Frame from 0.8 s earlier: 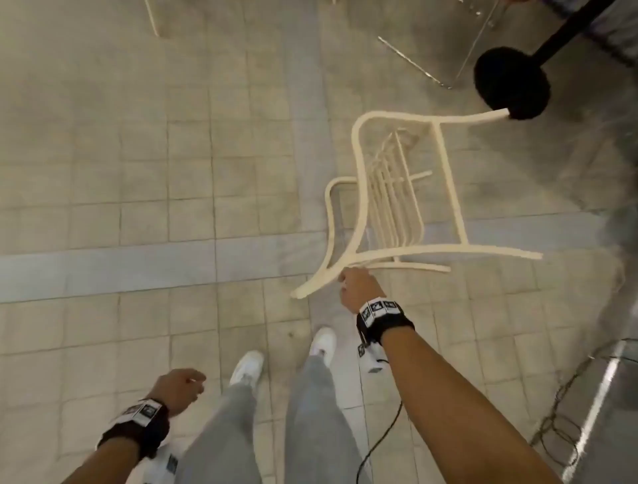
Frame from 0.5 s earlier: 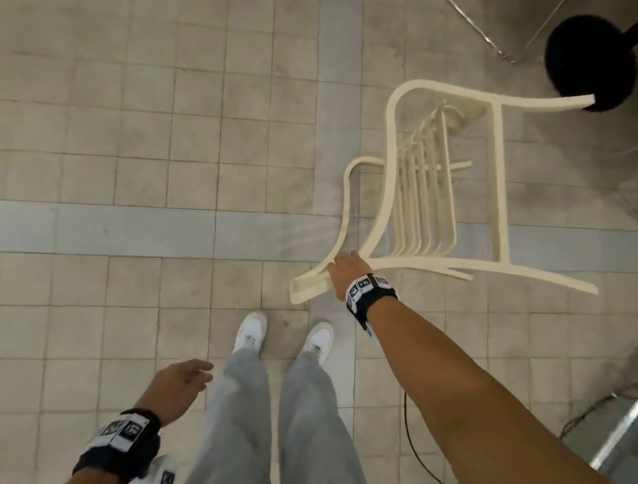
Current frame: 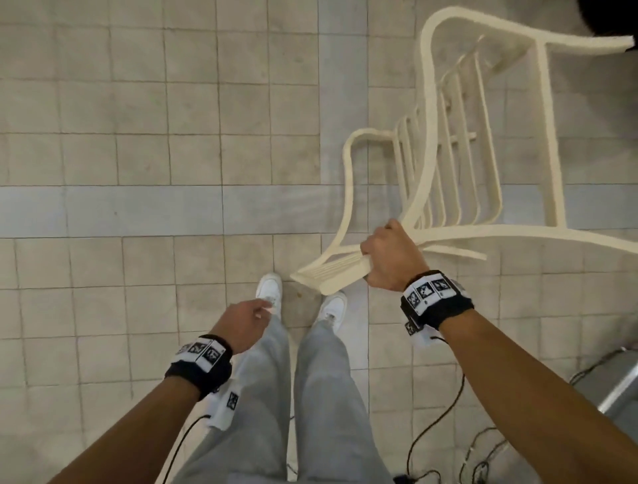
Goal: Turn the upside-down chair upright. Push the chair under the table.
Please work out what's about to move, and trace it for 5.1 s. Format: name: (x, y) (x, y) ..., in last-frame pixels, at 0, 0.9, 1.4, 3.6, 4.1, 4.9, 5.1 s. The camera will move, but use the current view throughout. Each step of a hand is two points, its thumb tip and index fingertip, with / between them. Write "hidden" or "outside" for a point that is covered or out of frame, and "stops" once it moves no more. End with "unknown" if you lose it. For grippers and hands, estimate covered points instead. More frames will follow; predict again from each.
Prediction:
cream slatted armchair: (444, 170) (494, 240) (582, 326) outside outside outside outside
left hand: (268, 315)/(272, 307) (300, 278)/(321, 261) (401, 285)/(402, 265) (314, 318)/(314, 315) (393, 221)/(384, 221) (463, 204)/(448, 211) (488, 170)/(472, 177)
right hand: (369, 271)/(371, 265) (508, 318)/(519, 326) (577, 473)/(604, 472) (614, 306)/(602, 304) outside outside outside

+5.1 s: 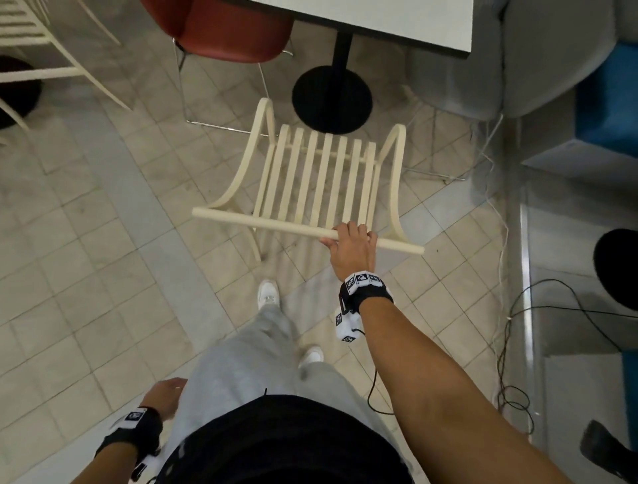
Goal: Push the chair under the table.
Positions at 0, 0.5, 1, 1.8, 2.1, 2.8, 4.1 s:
cream slatted armchair: (317, 190) (316, 138) (325, 107) (335, 67) (331, 60) (335, 53) (338, 58)
left hand: (190, 390)/(191, 394) (175, 282)/(180, 283) (198, 265)/(202, 269) (240, 143)/(234, 139) (269, 93)/(261, 76) (285, 79)/(279, 76) (273, 87)/(271, 79)
right hand: (325, 235)/(339, 236) (327, 181)/(343, 186) (334, 153)/(347, 158) (342, 107)/(353, 112) (368, 115)/(380, 118) (396, 108)/(405, 107) (392, 112)/(398, 109)

